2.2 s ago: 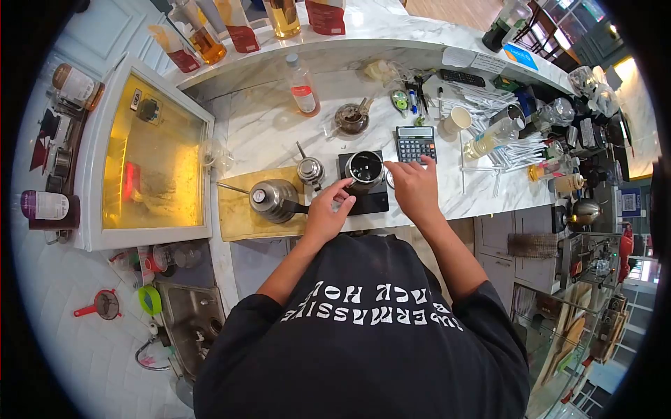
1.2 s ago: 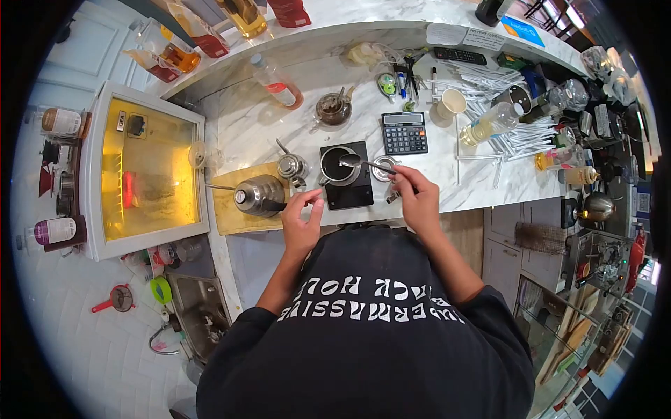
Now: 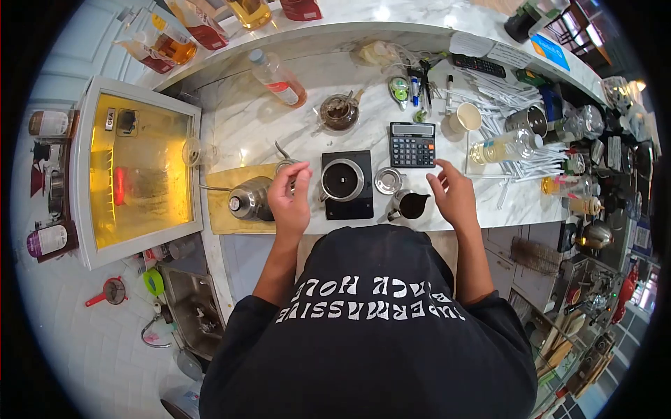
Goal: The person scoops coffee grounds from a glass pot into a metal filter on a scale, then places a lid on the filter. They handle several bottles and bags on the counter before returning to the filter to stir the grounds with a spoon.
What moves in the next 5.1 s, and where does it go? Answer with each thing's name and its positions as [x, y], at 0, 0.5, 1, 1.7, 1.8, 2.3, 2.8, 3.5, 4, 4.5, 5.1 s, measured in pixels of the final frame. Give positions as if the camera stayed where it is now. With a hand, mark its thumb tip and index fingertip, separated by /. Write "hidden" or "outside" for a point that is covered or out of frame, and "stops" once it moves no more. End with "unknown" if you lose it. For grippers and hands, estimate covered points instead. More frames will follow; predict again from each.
round glass teapot with coffee grounds: [339, 112] [339, 112] [336, 113] [336, 166] [340, 183] [350, 222] [342, 221] [324, 206] [313, 191] [316, 178] [318, 155]
metal scooping spoon: [347, 100] [347, 100] [347, 100] [364, 181] [364, 197] [379, 257] [368, 261] [362, 244] [354, 229] [352, 215] [359, 158]
left hand: [306, 170]/[308, 163] [319, 115]/[318, 108] [325, 116]/[321, 122] [315, 207]/[303, 220] [320, 225]/[309, 236] [330, 272]/[313, 277] [322, 270]/[309, 277] [308, 256]/[296, 263] [301, 240]/[291, 245] [306, 224]/[294, 237] [313, 189]/[303, 206]
right hand: [428, 178]/[433, 165] [380, 137]/[382, 118] [378, 140]/[380, 116] [362, 206]/[360, 181] [360, 227]/[353, 217] [371, 310]/[364, 313] [366, 309]/[361, 312] [361, 283]/[352, 290] [355, 267]/[348, 266] [360, 245]/[349, 237] [374, 164]/[358, 161]

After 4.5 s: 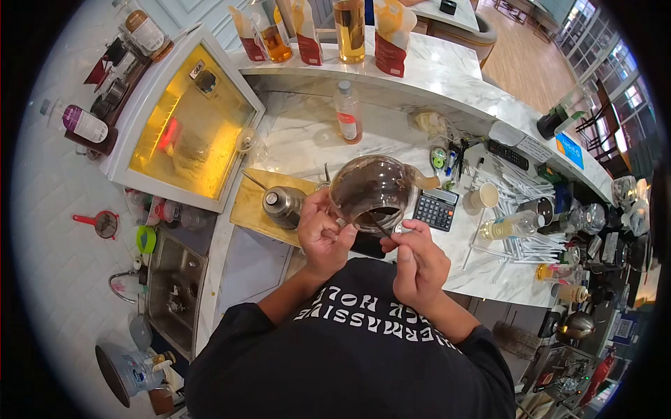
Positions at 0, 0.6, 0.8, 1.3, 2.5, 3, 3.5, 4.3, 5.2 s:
round glass teapot with coffee grounds: [371, 192] [371, 180] [365, 177] [354, 173] [368, 196] [379, 195] [363, 183] [349, 181] [352, 215]
metal scooping spoon: [386, 233] [399, 196] [402, 195] [394, 217] [385, 235] [400, 218] [401, 202] [412, 206] [366, 249]
left hand: [354, 222]/[337, 231] [359, 204]/[345, 215] [353, 199]/[342, 211] [346, 196]/[336, 210] [352, 224]/[338, 230] [363, 220]/[347, 227] [351, 206]/[341, 217] [337, 203]/[329, 214] [335, 241]/[323, 248]
right hand: [399, 244]/[394, 233] [417, 196]/[404, 192] [426, 197]/[413, 193] [401, 223]/[400, 213] [392, 249]/[392, 239] [413, 215]/[400, 211] [425, 203]/[414, 200] [427, 225]/[427, 215] [378, 267]/[375, 252]

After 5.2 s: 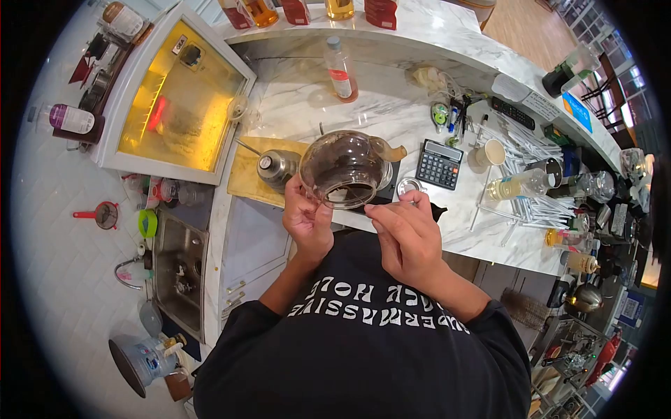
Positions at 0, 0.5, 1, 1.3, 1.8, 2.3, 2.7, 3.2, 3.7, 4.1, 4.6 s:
round glass teapot with coffee grounds: [345, 169] [339, 188] [305, 180] [299, 166] [327, 154] [334, 143] [336, 128] [330, 130] [329, 143] [328, 140] [326, 134]
metal scooping spoon: [363, 205] [352, 223] [309, 218] [301, 204] [340, 185] [363, 170] [409, 182] [396, 167] [329, 177] [328, 174] [317, 167]
left hand: [328, 198]/[316, 207] [317, 216]/[308, 222] [282, 209]/[276, 215] [274, 196]/[268, 198] [304, 178]/[291, 182] [316, 162]/[304, 170] [317, 145]/[308, 156] [309, 147]/[301, 156] [296, 160]/[287, 162] stops
right hand: [375, 223]/[370, 205] [364, 239]/[357, 228] [323, 241]/[309, 225] [314, 226]/[299, 210] [350, 184]/[339, 177] [382, 173]/[373, 166] [428, 194]/[421, 185] [403, 191]/[404, 179] [336, 196]/[330, 183] [334, 192]/[326, 176] [324, 186]/[317, 169]

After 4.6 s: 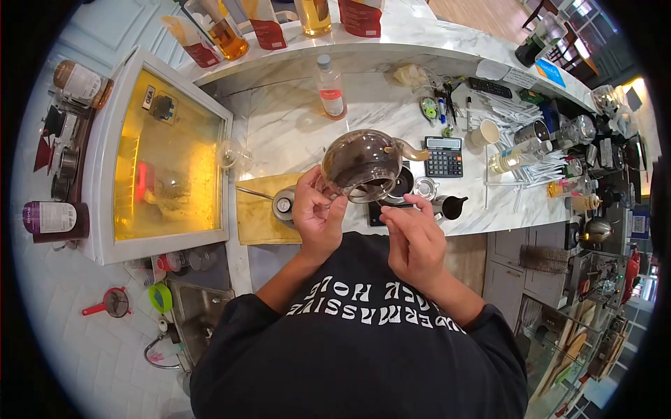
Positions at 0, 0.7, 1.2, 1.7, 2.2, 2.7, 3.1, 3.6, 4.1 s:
round glass teapot with coffee grounds: [363, 164] [355, 167] [359, 169] [363, 161] [345, 152] [347, 153] [353, 154] [363, 171] [359, 165]
metal scooping spoon: [379, 204] [380, 205] [384, 207] [396, 184] [422, 184] [419, 183] [435, 193] [382, 207] [381, 201]
left hand: [343, 196]/[329, 201] [333, 197]/[319, 200] [338, 199]/[322, 201] [346, 186]/[333, 194] [326, 173]/[323, 187] [328, 174]/[324, 188] [335, 179]/[326, 189] [340, 199]/[327, 202] [342, 196]/[326, 199]
right hand: [388, 219]/[384, 207] [388, 222]/[384, 209] [389, 213]/[385, 202] [412, 182]/[398, 177] [445, 186]/[432, 181] [429, 194]/[428, 183] [447, 208]/[444, 198] [391, 219]/[387, 205] [392, 216]/[387, 202]

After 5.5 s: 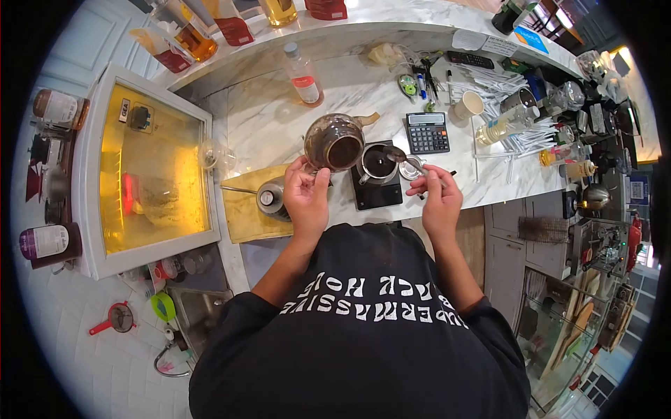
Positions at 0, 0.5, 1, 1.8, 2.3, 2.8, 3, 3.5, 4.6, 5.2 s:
round glass teapot with coffee grounds: [334, 142] [330, 155] [354, 173] [365, 165] [376, 158] [376, 144] [374, 140] [367, 141] [339, 136] [348, 137]
metal scooping spoon: [413, 163] [421, 178] [378, 203] [382, 199] [385, 192] [383, 180] [390, 177] [386, 175] [407, 151] [383, 144]
left hand: [325, 169]/[317, 180] [319, 183]/[312, 193] [339, 207]/[325, 214] [352, 202]/[339, 209] [366, 192]/[353, 199] [363, 180]/[351, 188] [362, 175]/[349, 183] [356, 173]/[343, 182] [333, 164]/[328, 177] [338, 163]/[332, 177]
right hand: [432, 171]/[423, 163] [416, 197]/[413, 186] [389, 217]/[382, 207] [413, 212]/[407, 199] [424, 202]/[420, 188] [429, 186]/[424, 170] [429, 178]/[426, 162] [415, 174]/[408, 160] [436, 146]/[423, 145] [421, 151]/[414, 137]

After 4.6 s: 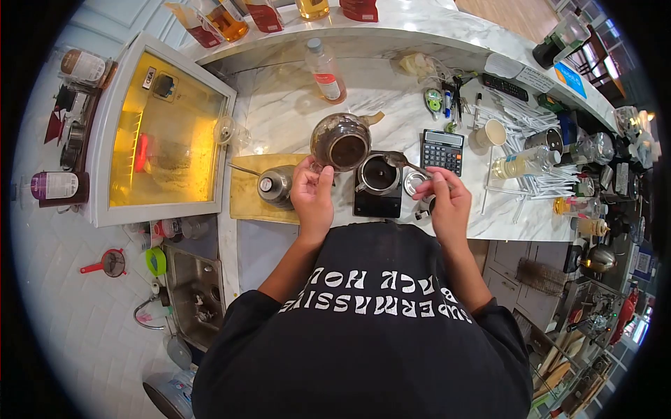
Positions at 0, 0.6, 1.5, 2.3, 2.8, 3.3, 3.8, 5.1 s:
round glass teapot with coffee grounds: [341, 141] [349, 144] [386, 104] [386, 117] stops
metal stirring spoon: [452, 202] [452, 202] [452, 202] [452, 202] [452, 202] [450, 203] [454, 209] [393, 176]
metal scooping spoon: [415, 168] [390, 156] [395, 101] stops
left hand: [329, 167]/[322, 178] [334, 167]/[326, 180] [369, 102]/[363, 112] [372, 117]/[367, 125] [333, 140]/[333, 141] [385, 202]/[385, 195] [406, 214]/[407, 209] [362, 187]/[358, 186]
right hand: [437, 172]/[425, 168] [412, 175]/[407, 159] [435, 166]/[448, 140] [427, 175]/[442, 138] [460, 196]/[470, 181] [453, 203]/[454, 198] [453, 215]/[457, 216] [404, 180]/[407, 179]

